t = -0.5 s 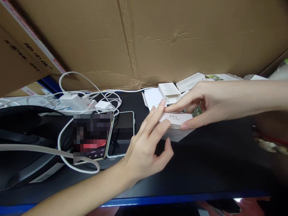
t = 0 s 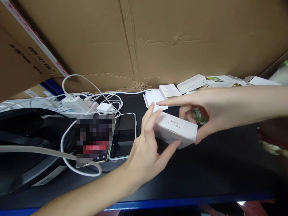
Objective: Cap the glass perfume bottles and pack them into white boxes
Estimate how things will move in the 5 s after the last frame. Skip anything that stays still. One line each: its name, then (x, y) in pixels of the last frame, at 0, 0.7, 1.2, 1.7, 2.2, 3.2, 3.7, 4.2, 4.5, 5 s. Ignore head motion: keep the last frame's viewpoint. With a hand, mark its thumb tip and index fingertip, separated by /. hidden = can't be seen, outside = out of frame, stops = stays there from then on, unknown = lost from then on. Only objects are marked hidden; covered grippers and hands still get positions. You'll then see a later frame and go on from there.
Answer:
white perfume box with flower picture: (176, 130) (174, 133) (161, 119) (129, 87) (126, 86) stops
left hand: (174, 141)/(161, 109) (157, 125)/(161, 110) (182, 182)/(197, 163) (193, 191)/(191, 183) (197, 190)/(196, 188) (189, 187)/(184, 179) (183, 174)/(179, 175) (184, 167)/(186, 171) (185, 168)/(184, 172) (177, 157)/(182, 159)
right hand: (192, 137)/(156, 107) (181, 151)/(146, 117) (164, 130)/(169, 117) (126, 90)/(130, 82) (124, 86)/(122, 80) (145, 93)/(138, 75) (209, 93)/(201, 91) (198, 104)/(197, 95) (173, 118)/(168, 121) (165, 112)/(157, 110)

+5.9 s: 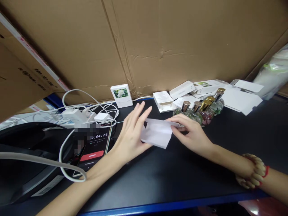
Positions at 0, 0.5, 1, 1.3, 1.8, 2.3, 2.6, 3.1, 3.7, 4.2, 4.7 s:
white folded cardboard insert: (158, 132) (159, 128) (156, 115) (155, 97) (161, 96) (156, 82) (160, 83) (159, 86) (164, 80) (168, 59) (187, 55)
left hand: (154, 137)/(152, 109) (151, 135)/(159, 118) (154, 131)/(147, 103) (157, 110)/(152, 84) (158, 107)/(156, 86) (168, 94)/(148, 81) (170, 99)/(153, 75) (160, 97)/(152, 70) (171, 92)/(155, 58) (193, 68)/(164, 27) (198, 73)/(190, 22)
right hand: (172, 127)/(165, 122) (168, 132)/(160, 117) (161, 136)/(158, 103) (153, 88)/(147, 77) (165, 85)/(155, 82) (152, 78)/(150, 70) (160, 74)/(153, 80) (162, 85)/(153, 85) (160, 73)/(167, 81) (187, 36)/(177, 38) (186, 48)/(188, 44)

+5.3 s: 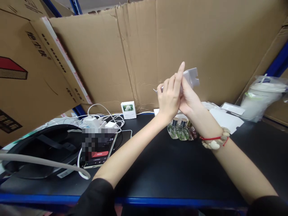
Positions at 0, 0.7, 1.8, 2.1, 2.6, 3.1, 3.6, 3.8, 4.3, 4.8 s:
white folded cardboard insert: (185, 80) (189, 80) (177, 85) (163, 93) (158, 98) (158, 103) (151, 104) (151, 106) (153, 108) (149, 110)
white perfume box with flower picture: hidden (162, 117) (147, 125) (150, 125) (147, 123) (146, 126) (147, 125) (148, 124) (149, 121) (146, 119)
left hand: (180, 88)/(183, 75) (163, 120)/(162, 116) (154, 125)/(151, 116) (154, 121)/(148, 110) (148, 127)/(148, 119) (148, 128)/(142, 120) (149, 131)/(142, 122) (149, 130)/(141, 123) (148, 132)/(147, 122) (148, 130)/(143, 123)
right hand: (176, 77)/(172, 78) (187, 73)/(185, 73) (176, 80)/(181, 80) (162, 88)/(168, 85) (158, 87)/(157, 94) (158, 89)/(154, 99) (149, 97)/(160, 93) (146, 104)/(158, 94) (141, 107)/(156, 95) (139, 114)/(152, 99)

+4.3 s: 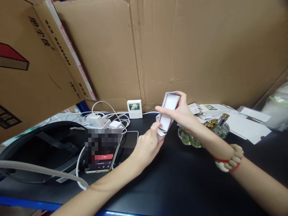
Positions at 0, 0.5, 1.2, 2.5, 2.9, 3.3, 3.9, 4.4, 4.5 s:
white perfume box with flower picture: (164, 125) (161, 122) (157, 123) (136, 135) (142, 134) (155, 122) (158, 121) (156, 126) (160, 132)
left hand: (160, 136)/(160, 125) (160, 134)/(155, 126) (153, 122)/(147, 112) (154, 120)/(142, 109) (150, 119)/(149, 112) (143, 120)/(145, 120) (142, 113)/(156, 117) (155, 126)/(156, 124) (158, 131)/(159, 129)
right hand: (155, 108)/(171, 94) (152, 116)/(167, 99) (156, 115)/(154, 111) (135, 166)/(125, 126) (147, 154)/(132, 127) (169, 127)/(168, 120) (162, 119)/(157, 116) (171, 138)/(172, 143) (176, 146)/(179, 154)

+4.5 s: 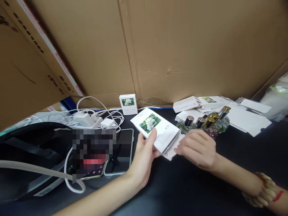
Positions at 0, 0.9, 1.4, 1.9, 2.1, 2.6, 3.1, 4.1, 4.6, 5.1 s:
white perfume box with flower picture: (157, 131) (162, 133) (161, 133) (160, 128) (160, 128) (165, 128) (166, 123) (169, 129) (169, 127) (166, 128)
left hand: (154, 129)/(155, 127) (161, 134)/(141, 120) (167, 137)/(156, 133) (168, 139)/(152, 126) (168, 135)/(152, 125) (166, 132)/(155, 126) (170, 135)/(156, 126) (181, 161)/(162, 133) (177, 152)/(164, 134) (169, 139)/(158, 124)
right hand: (175, 146)/(178, 154) (175, 157)/(176, 153) (181, 139)/(177, 142) (178, 142)/(177, 141) (178, 140)/(178, 138) (182, 145)/(187, 138) (188, 133)/(192, 122) (179, 144)/(174, 123) (178, 147)/(176, 135) (176, 153)/(177, 146)

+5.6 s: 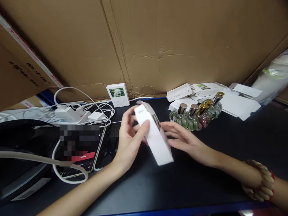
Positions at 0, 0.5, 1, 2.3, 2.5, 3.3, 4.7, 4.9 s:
white folded cardboard insert: hidden hidden (149, 120) (161, 134) (160, 139) hidden (140, 126) (150, 134)
white perfume box with flower picture: (154, 133) (161, 124) (155, 127) (159, 138) (159, 138) (127, 157) (153, 146) (151, 139)
left hand: (150, 120)/(141, 110) (146, 120)/(144, 113) (139, 117)/(139, 117) (146, 130)/(146, 127) (147, 132)/(154, 119) (145, 122)/(141, 133) (130, 109)/(142, 125) (139, 112)/(141, 123)
right hand: (167, 140)/(159, 126) (169, 146)/(159, 124) (165, 148)/(156, 128) (176, 127)/(172, 109) (177, 126)/(173, 110) (179, 125)/(174, 109) (210, 97)/(209, 102) (212, 99)/(211, 103)

